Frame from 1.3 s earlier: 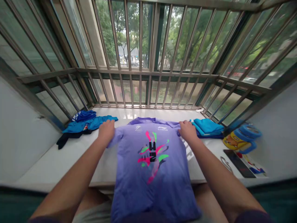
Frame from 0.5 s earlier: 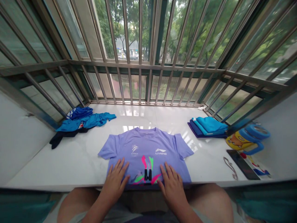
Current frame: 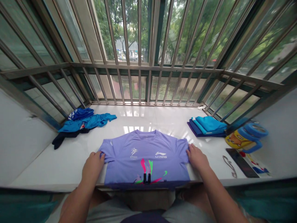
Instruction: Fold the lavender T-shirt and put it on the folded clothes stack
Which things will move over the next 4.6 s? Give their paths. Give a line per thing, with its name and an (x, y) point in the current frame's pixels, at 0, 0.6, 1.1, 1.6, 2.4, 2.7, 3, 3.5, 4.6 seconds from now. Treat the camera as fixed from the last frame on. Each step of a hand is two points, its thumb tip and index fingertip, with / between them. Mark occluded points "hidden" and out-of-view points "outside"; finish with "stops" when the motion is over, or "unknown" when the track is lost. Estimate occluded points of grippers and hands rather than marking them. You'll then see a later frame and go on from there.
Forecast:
lavender T-shirt: (147, 161) (146, 162) (153, 161) stops
left hand: (103, 153)/(101, 153) (106, 148)/(106, 149) (114, 167)/(118, 161) (108, 172)/(114, 171) (107, 167)/(111, 168) (128, 140)/(127, 140) (131, 135)/(131, 137) (133, 137)/(135, 135) (129, 134)/(134, 132)
right hand: (188, 150)/(188, 145) (139, 166)/(136, 155) (142, 165)/(138, 153) (144, 163)/(139, 161) (139, 167)/(141, 164) (139, 165)/(139, 162) (135, 142)/(133, 136) (134, 142)/(134, 133) (139, 158)/(142, 154)

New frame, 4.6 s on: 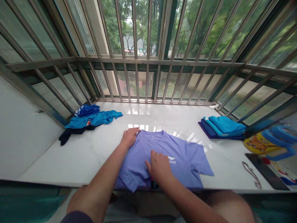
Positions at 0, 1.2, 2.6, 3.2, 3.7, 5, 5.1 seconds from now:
lavender T-shirt: (160, 162) (157, 164) (157, 156) stops
left hand: (135, 133)/(141, 131) (138, 133)/(140, 131) (123, 153)/(125, 149) (118, 153)/(122, 154) (128, 142)/(127, 146) (130, 154)/(131, 143) (128, 150)/(129, 141)
right hand: (146, 160)/(150, 155) (164, 135)/(166, 130) (141, 165)/(138, 155) (141, 163)/(139, 159) (139, 163)/(138, 155) stops

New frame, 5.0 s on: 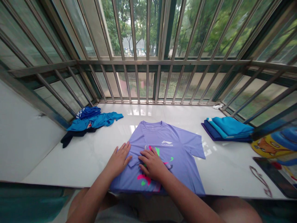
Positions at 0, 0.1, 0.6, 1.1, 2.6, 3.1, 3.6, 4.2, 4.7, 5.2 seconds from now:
lavender T-shirt: (158, 160) (158, 159) (156, 160) (154, 162) (153, 163) (151, 162) stops
left hand: (130, 157)/(132, 146) (129, 153)/(129, 143) (141, 147)/(141, 138) (141, 130)/(140, 124) (160, 134)/(161, 129) (162, 136)/(163, 131) (147, 127)/(149, 122) (137, 124)/(136, 124) stops
right hand: (139, 167)/(138, 159) (139, 167)/(137, 158) (192, 141)/(202, 141) (189, 136)/(191, 138) (183, 150)/(182, 148) (173, 156)/(172, 145) (159, 132)/(159, 125) (163, 125)/(165, 126) (164, 123)/(166, 124) (165, 123)/(166, 124)

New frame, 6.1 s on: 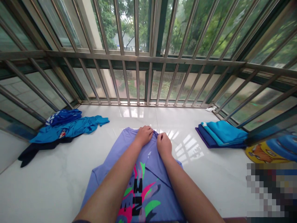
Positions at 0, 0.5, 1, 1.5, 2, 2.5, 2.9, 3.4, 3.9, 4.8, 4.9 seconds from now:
left hand: (153, 133)/(154, 133) (151, 131)/(152, 126) (151, 131)/(150, 124) (149, 131)/(152, 129) (150, 132)/(150, 131) (149, 130)/(150, 129) (148, 130)/(151, 127) (151, 133)/(154, 130) (149, 132)/(153, 130) (150, 131)/(150, 129) (150, 130)/(149, 129)
right hand: (160, 134)/(159, 137) (162, 133)/(160, 136) (161, 134)/(159, 136) (161, 134)/(159, 136) (160, 134)/(158, 137) (162, 133)/(160, 136) (162, 133)/(160, 136) (150, 144)/(152, 146) (162, 156)/(161, 158) (187, 132)/(187, 132) (180, 134)/(180, 133)

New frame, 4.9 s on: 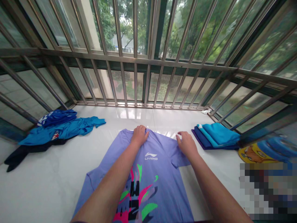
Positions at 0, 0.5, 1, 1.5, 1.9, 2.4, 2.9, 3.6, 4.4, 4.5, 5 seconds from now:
left hand: (148, 132)/(147, 130) (145, 131)/(146, 131) (145, 133)/(145, 133) (147, 133)/(147, 129) (147, 132)/(149, 131) (146, 130)/(146, 131) (150, 134)/(152, 133) (151, 135)/(153, 130) stops
right hand: (177, 136)/(177, 135) (161, 133)/(162, 134) (153, 133)/(155, 131) (154, 135)/(152, 133) (153, 134)/(153, 133) (157, 132)/(159, 133) (166, 133)/(168, 134) (184, 138)/(185, 141) (176, 141)/(180, 143) (179, 141)/(181, 143) (180, 154)/(176, 151)

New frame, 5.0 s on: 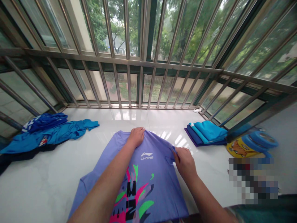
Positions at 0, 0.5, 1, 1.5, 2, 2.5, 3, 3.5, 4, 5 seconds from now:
right hand: (174, 152)/(170, 150) (178, 144)/(175, 146) (155, 173)/(151, 170) (181, 147)/(178, 148) (182, 143)/(183, 144) (147, 132)/(149, 130) (147, 130)/(148, 128) (145, 130)/(147, 132) (146, 130)/(147, 131) (167, 145)/(167, 146)

